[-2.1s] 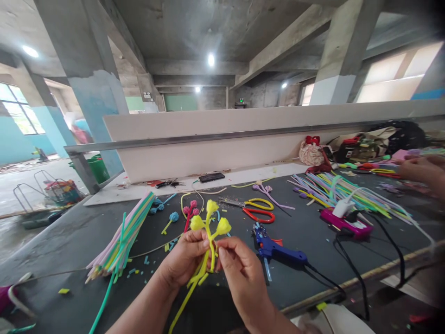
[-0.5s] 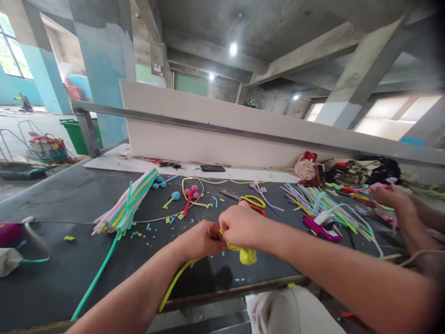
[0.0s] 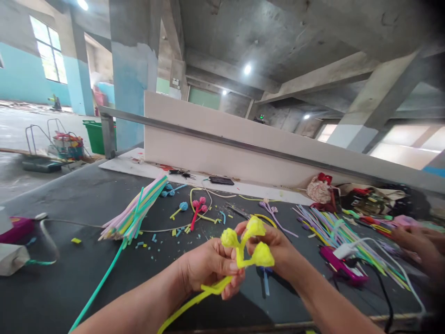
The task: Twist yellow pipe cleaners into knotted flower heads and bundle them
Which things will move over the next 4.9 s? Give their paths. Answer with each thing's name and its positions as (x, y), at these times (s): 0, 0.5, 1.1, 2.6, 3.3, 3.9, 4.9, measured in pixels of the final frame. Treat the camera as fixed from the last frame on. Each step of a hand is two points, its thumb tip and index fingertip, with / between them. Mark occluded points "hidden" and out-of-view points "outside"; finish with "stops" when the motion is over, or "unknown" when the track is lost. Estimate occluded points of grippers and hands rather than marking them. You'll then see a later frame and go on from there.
yellow pipe cleaner flower bundle: (241, 260) (247, 260) (247, 255) (242, 252) (240, 251) (240, 242) (249, 248)
left hand: (239, 267)/(238, 276) (245, 265)/(241, 276) (241, 262)/(235, 266) (243, 259)/(237, 261) (228, 256)/(232, 263) (230, 249)/(234, 258) (240, 258)/(243, 256)
right hand: (247, 244)/(239, 235) (246, 264)/(245, 267) (243, 260)/(244, 262) (241, 255)/(239, 262) (240, 261)/(240, 275) (238, 251)/(237, 263) (246, 246)/(244, 251)

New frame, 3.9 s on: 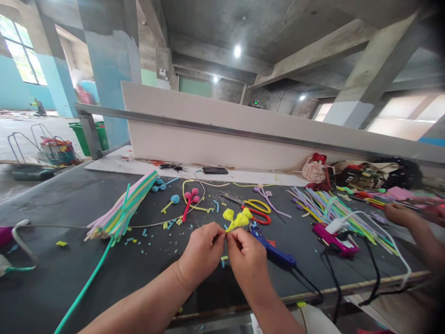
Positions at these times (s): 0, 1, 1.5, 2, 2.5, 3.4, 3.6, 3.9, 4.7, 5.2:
yellow pipe cleaner flower bundle: (229, 228) (238, 233) (239, 241) (235, 239) (232, 238) (243, 241) (241, 246) (242, 266) (243, 254) (235, 268)
left hand: (220, 235)/(225, 243) (229, 243)/(232, 241) (230, 247)/(234, 250) (231, 238)/(225, 246) (233, 239)/(228, 244) (246, 243)/(241, 256) (240, 243)/(235, 257) (244, 268)/(237, 275) (230, 268)/(238, 271) (231, 270)/(226, 279)
right hand: (228, 237)/(227, 248) (234, 231)/(234, 236) (236, 234)/(240, 245) (231, 237)/(232, 243) (234, 234)/(232, 239) (241, 239)/(238, 245) (240, 243)/(237, 248) (243, 262)/(241, 252) (238, 255)/(236, 256) (235, 261)/(233, 266)

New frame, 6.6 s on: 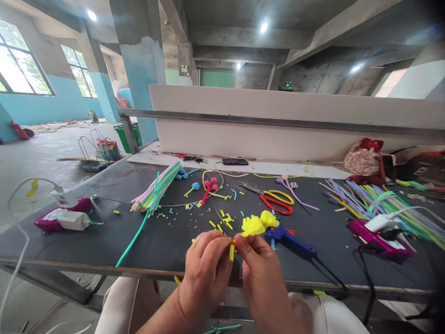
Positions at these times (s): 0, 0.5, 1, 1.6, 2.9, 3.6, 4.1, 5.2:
yellow pipe cleaner flower bundle: (241, 236) (234, 247) (224, 239) (231, 240) (225, 240) (228, 251) (221, 240) (231, 248)
left hand: (227, 250)/(234, 245) (229, 248)/(225, 253) (218, 245)/(217, 259) (220, 248)/(223, 256) (213, 254)/(219, 250) (226, 264)/(224, 266) (207, 249)/(211, 253) (227, 259)/(225, 266)
right hand: (235, 236)/(237, 241) (234, 242)/(233, 245) (224, 237)/(222, 240) (225, 238)/(224, 246) (222, 243)/(220, 246) (224, 254)/(223, 254) (220, 245)/(220, 245) (230, 245)/(230, 256)

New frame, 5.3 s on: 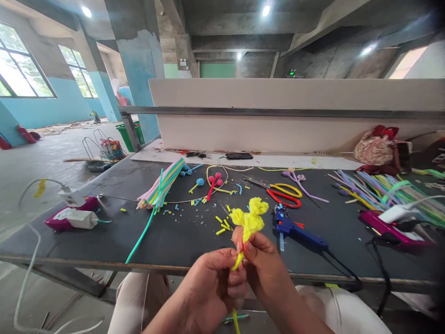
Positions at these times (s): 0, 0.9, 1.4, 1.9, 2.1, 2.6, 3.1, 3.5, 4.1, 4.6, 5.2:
yellow pipe cleaner flower bundle: (243, 244) (253, 240) (248, 244) (248, 235) (258, 235) (261, 230) (260, 236) (255, 234) (256, 247) (240, 240) (242, 242)
left hand: (240, 255)/(239, 264) (239, 245)/(234, 263) (240, 261)/(235, 267) (232, 246)/(239, 256) (241, 248)/(250, 252) (238, 246)/(256, 246) (240, 247)/(249, 250) (237, 243)/(241, 247) (247, 263)/(245, 270) (240, 252)/(234, 263) (240, 253)/(236, 264)
right hand: (243, 241)/(242, 249) (246, 240)/(244, 244) (251, 251)/(246, 255) (246, 240)/(246, 237) (255, 238)/(254, 235) (253, 229)/(255, 236) (248, 238)/(247, 235) (244, 233)/(243, 240) (258, 249)/(252, 254) (242, 239)/(240, 246) (238, 244)/(237, 253)

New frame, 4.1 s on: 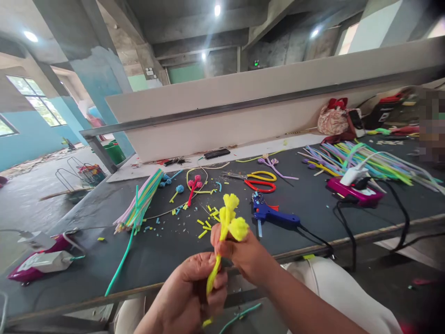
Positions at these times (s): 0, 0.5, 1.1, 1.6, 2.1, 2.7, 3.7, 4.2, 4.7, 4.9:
yellow pipe cleaner flower bundle: (222, 241) (209, 238) (211, 240) (206, 237) (216, 229) (217, 233) (214, 237) (220, 230) stops
left hand: (216, 260)/(216, 266) (210, 250)/(207, 262) (209, 251)/(208, 263) (203, 247)/(202, 258) (205, 252)/(213, 255) (204, 256)/(210, 258) (207, 247)/(209, 252) (221, 244)/(219, 254) (218, 242)/(226, 249) (228, 243)/(222, 262)
right hand: (218, 244)/(218, 250) (208, 238)/(210, 244) (206, 244)/(209, 252) (202, 242)/(205, 245) (210, 237)/(214, 245) (207, 236)/(213, 247) (210, 236)/(216, 246) (213, 231)/(220, 244) (217, 225)/(228, 238) (216, 228)/(227, 242)

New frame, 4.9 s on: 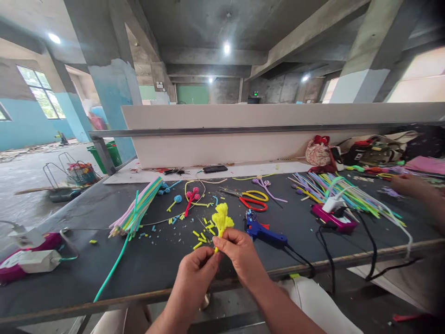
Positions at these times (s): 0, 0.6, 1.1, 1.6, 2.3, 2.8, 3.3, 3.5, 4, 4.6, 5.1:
yellow pipe cleaner flower bundle: (219, 239) (217, 245) (218, 240) (222, 239) (223, 238) (224, 239) (225, 237) (225, 237) (223, 238) (222, 236) (225, 233)
left hand: (224, 253)/(216, 271) (223, 263)/(224, 279) (222, 255)/(218, 268) (218, 255)/(214, 261) (214, 260)/(214, 260) (225, 257)/(216, 261) (217, 249)/(219, 255) (216, 248)/(217, 257) (219, 247)/(218, 258) (218, 244)/(217, 244) (216, 249)/(217, 253)
right hand: (214, 238)/(223, 252) (212, 242)/(222, 256) (216, 238)/(222, 247) (220, 236)/(230, 246) (220, 236)/(231, 246) (220, 236)/(224, 245) (217, 238)/(225, 249) (216, 239)/(228, 251) (219, 236)/(228, 249) (219, 234)/(218, 243) (222, 232)/(220, 238)

